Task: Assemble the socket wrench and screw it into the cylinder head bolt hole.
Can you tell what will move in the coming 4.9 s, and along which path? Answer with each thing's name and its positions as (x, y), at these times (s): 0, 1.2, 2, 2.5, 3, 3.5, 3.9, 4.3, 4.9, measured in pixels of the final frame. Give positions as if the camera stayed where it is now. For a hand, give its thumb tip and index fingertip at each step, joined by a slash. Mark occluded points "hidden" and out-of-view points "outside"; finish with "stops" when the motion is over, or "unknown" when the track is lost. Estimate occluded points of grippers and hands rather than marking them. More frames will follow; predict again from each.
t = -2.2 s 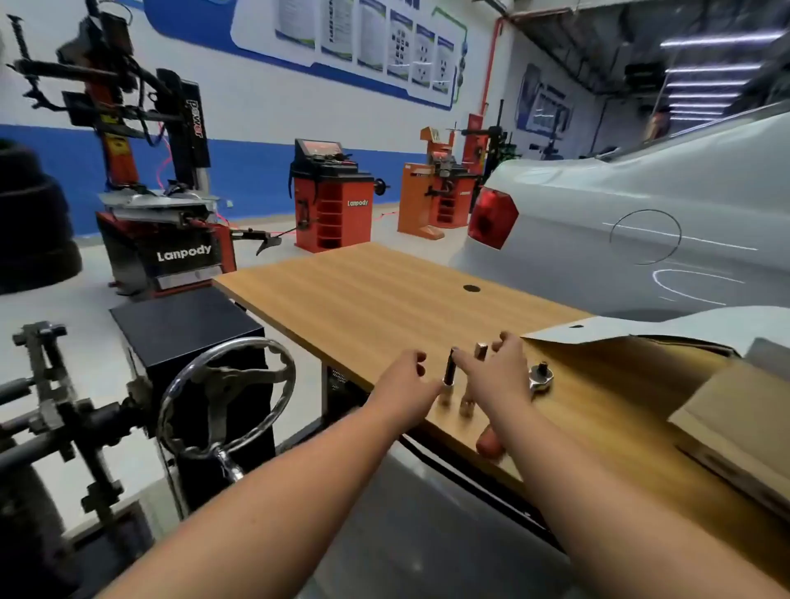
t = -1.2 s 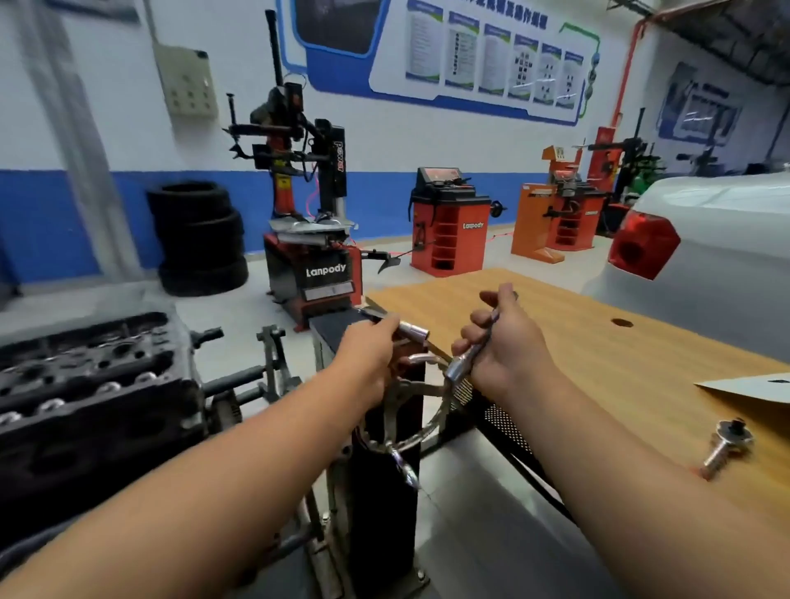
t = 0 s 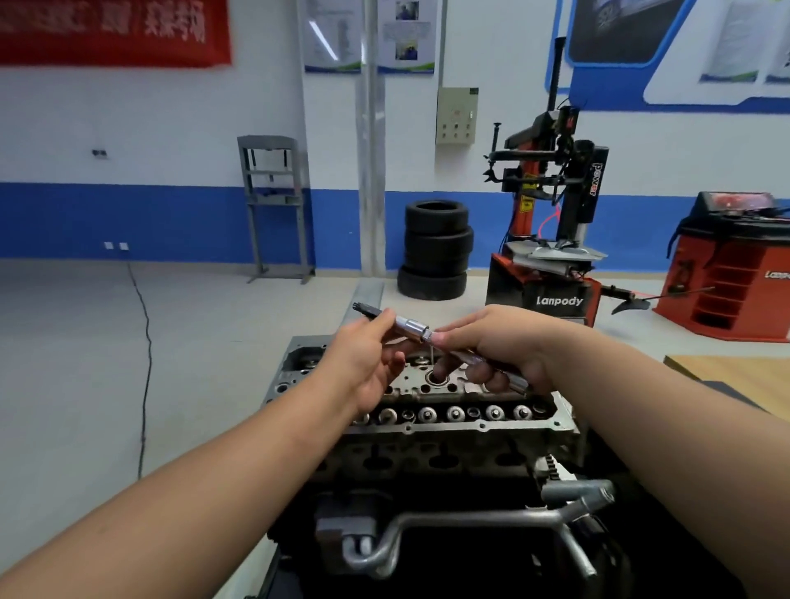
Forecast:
chrome socket with long black bit: (394, 321) (472, 328) (556, 367) (553, 373) (552, 377) hidden hidden hidden hidden
chrome extension bar: (479, 361) (554, 311) (571, 286) (564, 293) (565, 290) (561, 291) (560, 291) (566, 293) (565, 295)
left hand: (391, 313)/(401, 325) (474, 320)/(489, 326) (543, 340)/(556, 342) (553, 350)/(558, 348) (564, 336)/(572, 339) (575, 336)/(573, 347) (548, 341)/(558, 350) (572, 347)/(575, 351) (545, 348)/(559, 353)
right hand: (430, 339)/(419, 345) (619, 267)/(568, 280) (570, 227)/(567, 271) (552, 236)/(556, 284) (560, 249)/(550, 259) (550, 249)/(558, 265) (547, 247)/(559, 266) (557, 245)/(558, 265) (562, 244)/(553, 264)

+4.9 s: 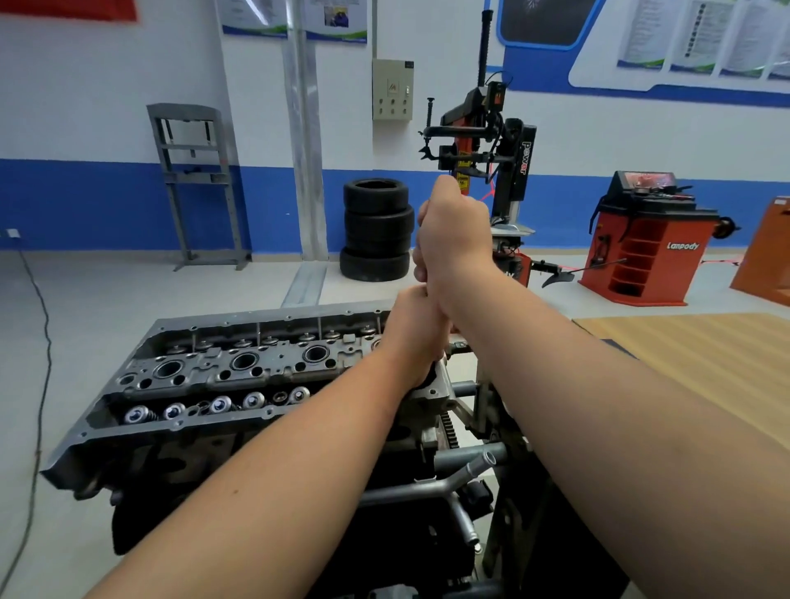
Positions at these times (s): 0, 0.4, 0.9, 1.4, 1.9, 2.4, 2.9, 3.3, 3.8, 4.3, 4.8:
left hand: (431, 314)/(440, 318) (448, 312)/(449, 323) (423, 297)/(437, 314) (430, 302)/(449, 311) (422, 293)/(442, 308) (426, 296)/(447, 311) (425, 301)/(445, 316) (431, 300)/(446, 313) (432, 298)/(438, 308) (440, 298)/(436, 314) (439, 302)/(437, 312)
right hand: (433, 198)/(421, 219) (417, 181)/(421, 226) (427, 175)/(398, 222) (433, 180)/(404, 213) (429, 186)/(398, 220) (443, 183)/(411, 224) (419, 181)/(404, 227) (433, 183)/(404, 222) (430, 197)/(415, 217) (440, 190)/(418, 216) (421, 188)/(402, 211)

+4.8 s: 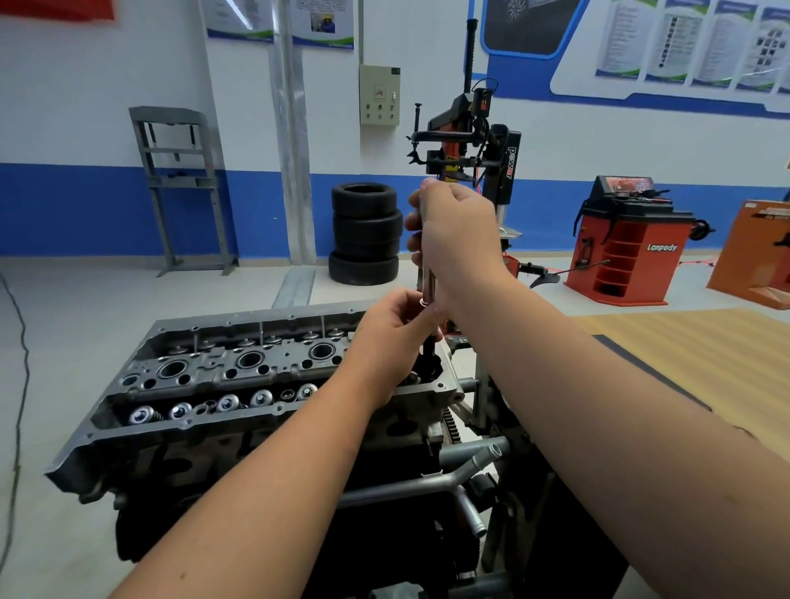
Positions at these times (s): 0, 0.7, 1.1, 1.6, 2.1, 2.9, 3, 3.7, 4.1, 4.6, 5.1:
chrome extension bar: (427, 256) (434, 246) (440, 248) (444, 241) (444, 245) (443, 247) (445, 247) (440, 247) (442, 247) (447, 248) (435, 248)
left hand: (445, 298)/(442, 308) (444, 298)/(447, 308) (434, 292)/(450, 312) (433, 290)/(456, 300) (439, 297)/(460, 317) (437, 300)/(443, 312) (436, 297)/(455, 309) (426, 290)/(446, 315) (435, 295)/(448, 305) (436, 291)/(449, 311) (445, 302)/(430, 311)
right hand: (428, 185)/(411, 208) (441, 185)/(419, 222) (438, 180)/(432, 220) (442, 241)/(424, 248) (458, 277)/(438, 277) (432, 270)/(429, 257) (439, 269)/(434, 255) (435, 275)/(432, 257) (435, 273)/(434, 247) (435, 271)/(435, 254) (426, 267)/(423, 254)

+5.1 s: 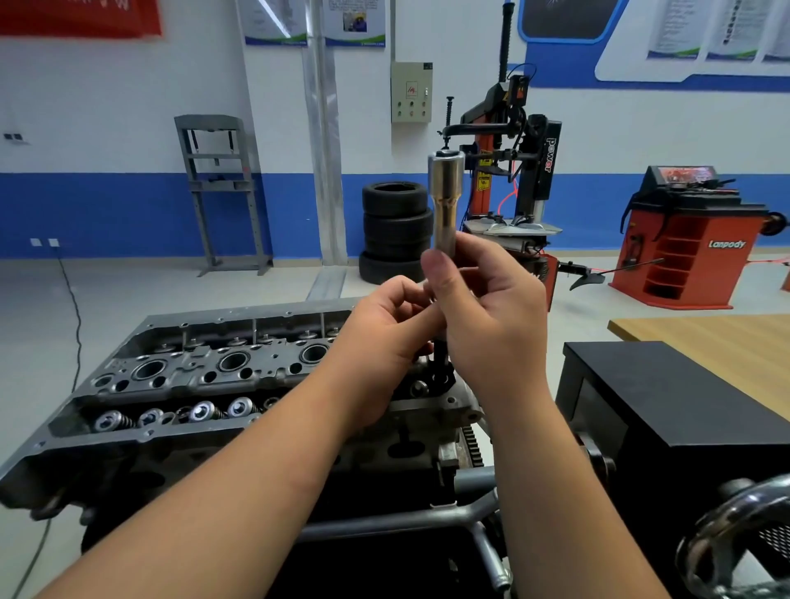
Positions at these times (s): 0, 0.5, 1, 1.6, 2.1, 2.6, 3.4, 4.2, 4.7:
chrome extension bar: (444, 227) (461, 226) (457, 219) (455, 223) (461, 222) (462, 221) (456, 220) (453, 222) (459, 221)
left hand: (457, 297)/(441, 307) (452, 285)/(462, 299) (447, 285)/(467, 301) (446, 279)/(469, 304) (446, 286)/(467, 298) (446, 286)/(473, 300) (449, 289)/(454, 300) (454, 287)/(463, 296) (452, 285)/(471, 297)
right hand: (429, 250)/(428, 234) (431, 247)/(439, 227) (456, 239)/(454, 228) (438, 248)/(447, 229) (444, 248)/(445, 225) (447, 250)/(448, 230) (440, 253)/(443, 228) (445, 252)/(440, 234) (445, 253)/(445, 236)

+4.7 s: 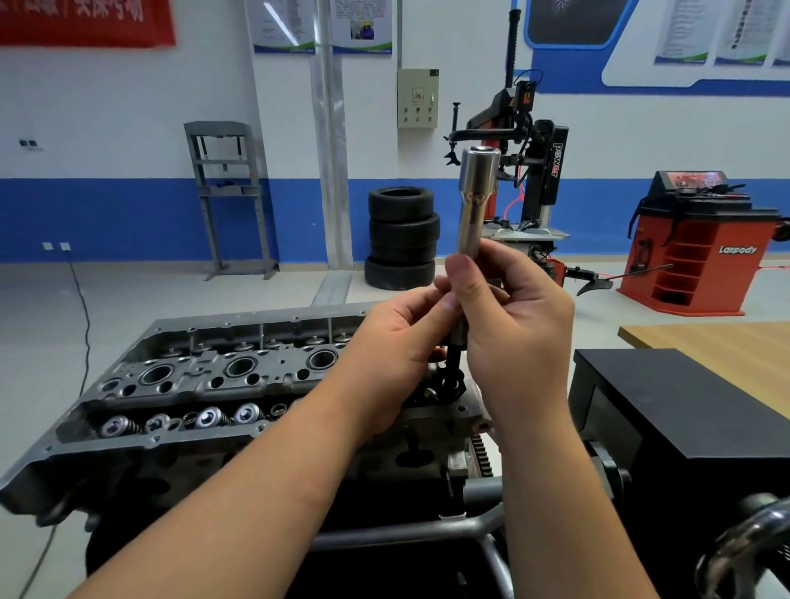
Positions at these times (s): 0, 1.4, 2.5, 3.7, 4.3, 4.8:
left hand: (462, 291)/(481, 304) (452, 292)/(471, 305) (438, 279)/(475, 298) (456, 289)/(470, 299) (463, 298)/(462, 306) (465, 298)/(459, 307)
right hand: (455, 258)/(455, 241) (464, 254)/(459, 221) (464, 244)/(474, 229) (453, 252)/(451, 242) (448, 256)/(440, 245) (448, 257)/(447, 239)

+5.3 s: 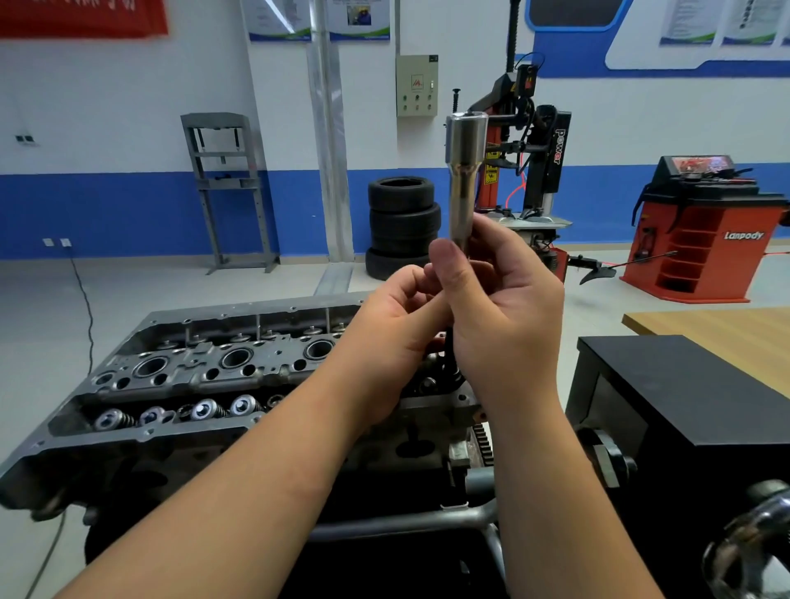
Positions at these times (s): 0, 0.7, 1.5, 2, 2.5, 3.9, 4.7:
left hand: (467, 285)/(467, 287) (452, 273)/(470, 288) (463, 284)/(462, 289) (461, 275)/(472, 286) (450, 273)/(477, 292) (445, 277)/(475, 288) (455, 271)/(466, 295)
right hand: (439, 241)/(444, 215) (458, 241)/(456, 215) (439, 236)/(443, 214) (440, 235)/(441, 217) (458, 231)/(448, 216) stops

